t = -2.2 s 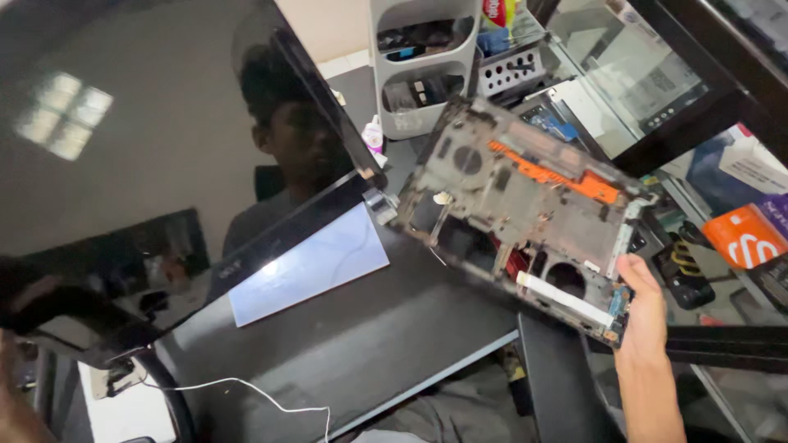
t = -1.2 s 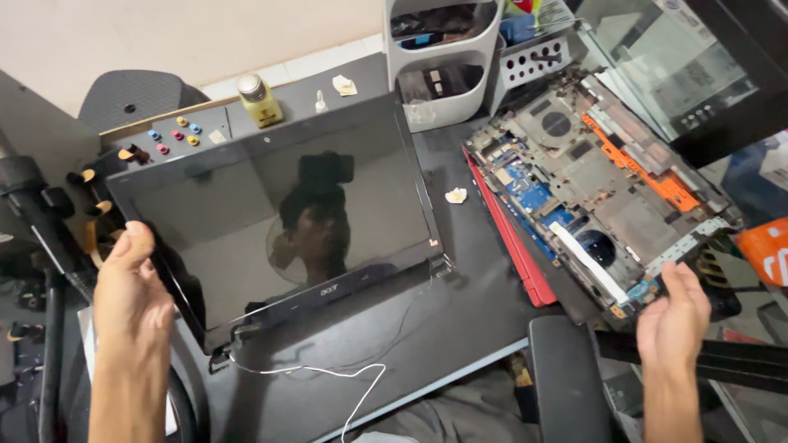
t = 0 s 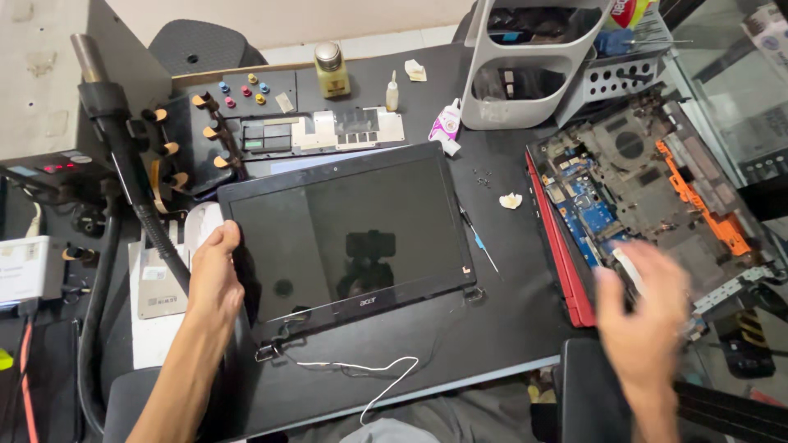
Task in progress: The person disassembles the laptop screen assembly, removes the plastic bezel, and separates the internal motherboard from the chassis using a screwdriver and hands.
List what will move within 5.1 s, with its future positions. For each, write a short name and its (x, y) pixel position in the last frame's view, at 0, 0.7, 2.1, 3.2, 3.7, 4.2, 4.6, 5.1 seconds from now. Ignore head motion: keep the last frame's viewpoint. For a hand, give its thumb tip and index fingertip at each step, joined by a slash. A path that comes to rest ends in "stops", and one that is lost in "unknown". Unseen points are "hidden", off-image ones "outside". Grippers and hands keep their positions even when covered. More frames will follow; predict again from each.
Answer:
black Acer laptop screen assembly: (350, 240) (349, 267) (354, 270) (353, 270) (353, 261) (361, 254) stops
black and blue screwdriver: (477, 236) (477, 236) (477, 236) (477, 236) (474, 221) (477, 211) (480, 201) (489, 197)
left hand: (231, 224)/(248, 222) (239, 238)/(254, 240) (245, 239)/(260, 244) (244, 239)/(259, 240) (244, 238)/(259, 238) (259, 236)/(251, 216) (258, 241)/(254, 220) (260, 241)/(259, 217)
right hand: (601, 273)/(625, 248) (466, 194)/(466, 174) (486, 184)/(484, 160) (462, 224)/(470, 199) (471, 221)/(476, 195) (477, 215)/(476, 200) (485, 214)/(489, 201) (472, 215)/(477, 203)

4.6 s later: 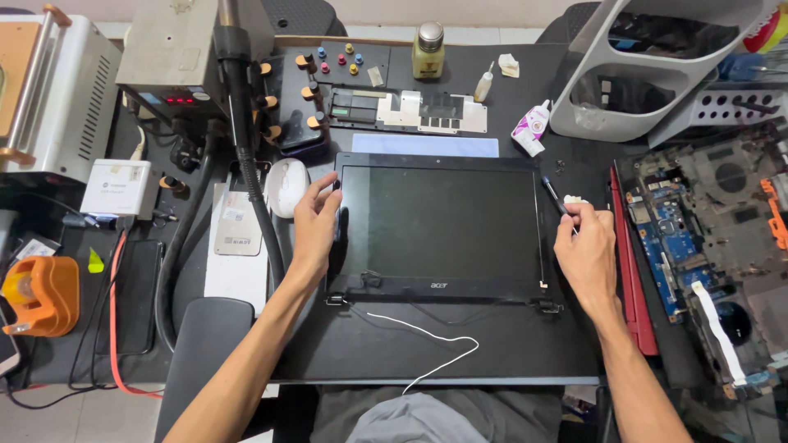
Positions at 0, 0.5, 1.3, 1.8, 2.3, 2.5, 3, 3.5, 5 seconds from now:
black Acer laptop screen assembly: (441, 228) (444, 224) (417, 232) stops
black and blue screwdriver: (558, 203) (567, 201) (425, 229) (287, 263) (277, 273) (267, 281) (257, 286) (255, 285) (265, 278)
left hand: (339, 196)/(336, 177) (343, 195)/(345, 174) (313, 259)/(324, 242) (325, 265)/(331, 246) (326, 266)/(336, 249) (329, 268)/(337, 249) (331, 272)/(338, 254) (325, 275)/(332, 260) (335, 285)/(337, 270)
right hand: (564, 216)/(569, 204) (550, 214)/(556, 204) (471, 226)/(490, 211) (355, 259)/(365, 230) (349, 267)/(357, 239) (333, 271)/(340, 247) (324, 269)/(319, 258) (330, 263)/(327, 247) (325, 265)/(324, 244)

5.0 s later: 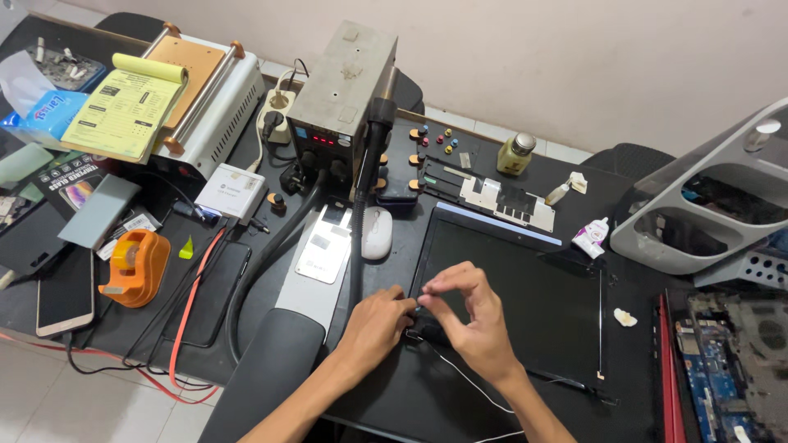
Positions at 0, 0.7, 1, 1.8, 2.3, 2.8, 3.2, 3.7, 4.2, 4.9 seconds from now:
black and blue screwdriver: (427, 295) (474, 278) (424, 263) (437, 232) (487, 293) (512, 313) (460, 244) (413, 239) (585, 254) outside
left hand: (406, 322)/(412, 310) (411, 314)/(405, 308) (412, 318)/(404, 309) (410, 317)/(402, 310) (410, 316)/(403, 308) (409, 316)/(404, 309) (410, 316)/(403, 310) (401, 312)/(401, 310) (412, 308)/(411, 306) (603, 284)/(609, 279)
right hand: (427, 300)/(435, 282) (462, 263)/(471, 238) (401, 264)/(411, 249) (414, 232)/(415, 239) (473, 274)/(480, 261) (503, 325)/(509, 290) (433, 259)/(443, 241) (406, 243)/(404, 222) (566, 253)/(562, 247) outside

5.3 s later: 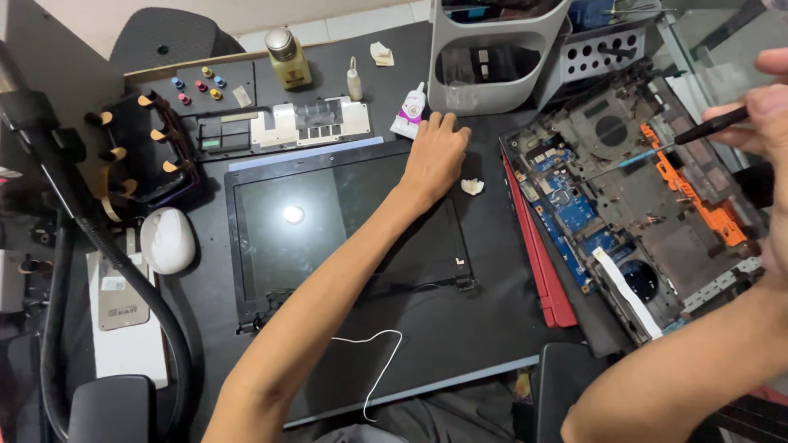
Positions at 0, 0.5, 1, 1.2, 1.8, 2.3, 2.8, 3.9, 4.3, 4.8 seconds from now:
black and blue screwdriver: (689, 135) (627, 109) (509, 263) (517, 264) (506, 265) (507, 263) (499, 253) (484, 259) (472, 254) (486, 257)
left hand: (458, 154)/(463, 138) (446, 195)/(443, 187) (444, 289)/(430, 247) (448, 289)/(435, 249) (448, 287)/(437, 249) (446, 288)/(435, 249) (450, 286)/(446, 253) (448, 287)/(455, 260) stops
right hand: (762, 101)/(748, 84) (616, 115)/(626, 98) (519, 259)/(556, 255) (526, 261)/(564, 257) (515, 264)/(551, 260) (513, 259)/(554, 256) (493, 251)/(533, 247) (472, 253)/(518, 250) (483, 254)/(502, 244) (488, 257)/(516, 249)

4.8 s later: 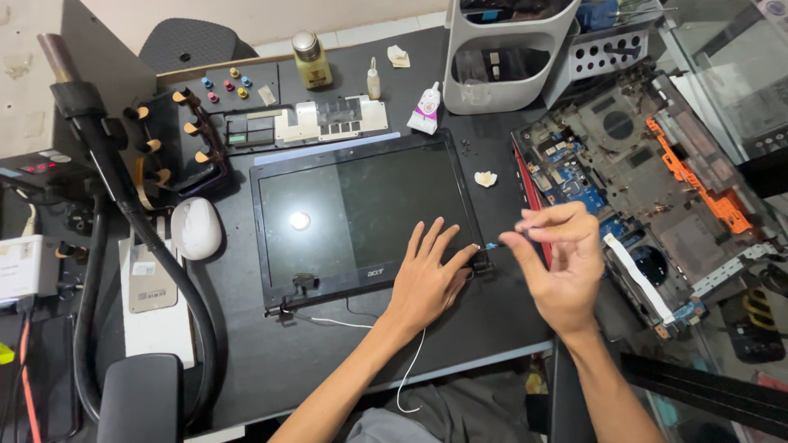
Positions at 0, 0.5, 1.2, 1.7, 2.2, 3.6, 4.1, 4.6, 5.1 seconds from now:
black Acer laptop screen assembly: (363, 218) (363, 218) (363, 218) (363, 218) (363, 218) (363, 218) (367, 236) (367, 174) (358, 206)
black and blue screwdriver: (510, 237) (507, 234) (513, 236) (515, 231) (585, 226) (514, 261) stops
left hand: (468, 273)/(475, 245) (468, 273)/(474, 245) (468, 273)/(475, 246) (464, 271)/(473, 246) (486, 227)/(483, 220) (289, 228)/(262, 198) (288, 230)/(242, 197) (232, 197)/(195, 171) (230, 209)/(178, 186)
right hand: (511, 236)/(539, 227) (515, 240)/(539, 225) (526, 239)/(549, 224) (529, 234)/(552, 214) (604, 223)/(652, 216) (475, 225)/(484, 200) (473, 235)/(483, 206) (481, 212)/(495, 193) (469, 217)/(485, 202)

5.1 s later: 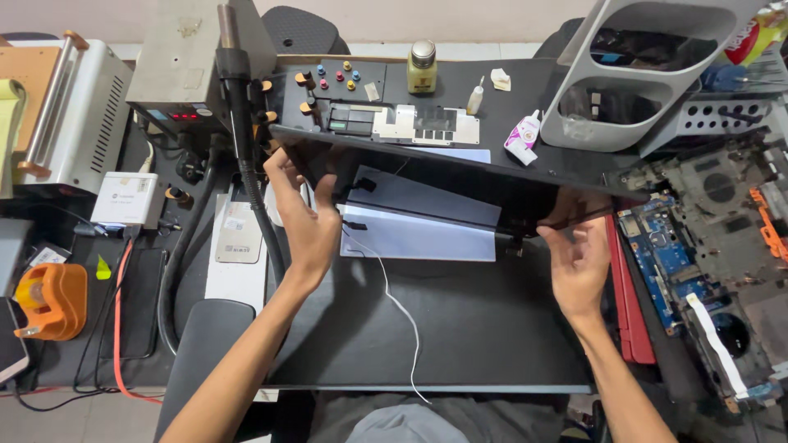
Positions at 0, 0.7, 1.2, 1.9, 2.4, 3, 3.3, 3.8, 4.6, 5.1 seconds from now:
black Acer laptop screen assembly: (443, 197) (444, 196) (441, 216) (383, 223) (388, 224) (396, 225) (442, 213) (450, 172) (433, 179) (433, 180)
small metal razor blade: (372, 91) (372, 91) (372, 91) (372, 91) (364, 87) (421, 67) (474, 49) (676, 174) (640, 210) (641, 213)
left hand: (331, 177)/(298, 146) (378, 189)/(371, 155) (376, 212)/(369, 202) (367, 258)/(358, 237) unknown
right hand: (542, 230)/(562, 218) (551, 239)/(553, 222) (482, 104)/(477, 98) (370, 84)/(361, 70) (362, 87)/(365, 70) (383, 73)/(382, 61) (479, 57)/(479, 42) (686, 180)/(693, 162) (650, 206)/(655, 199) (647, 208)/(654, 200)

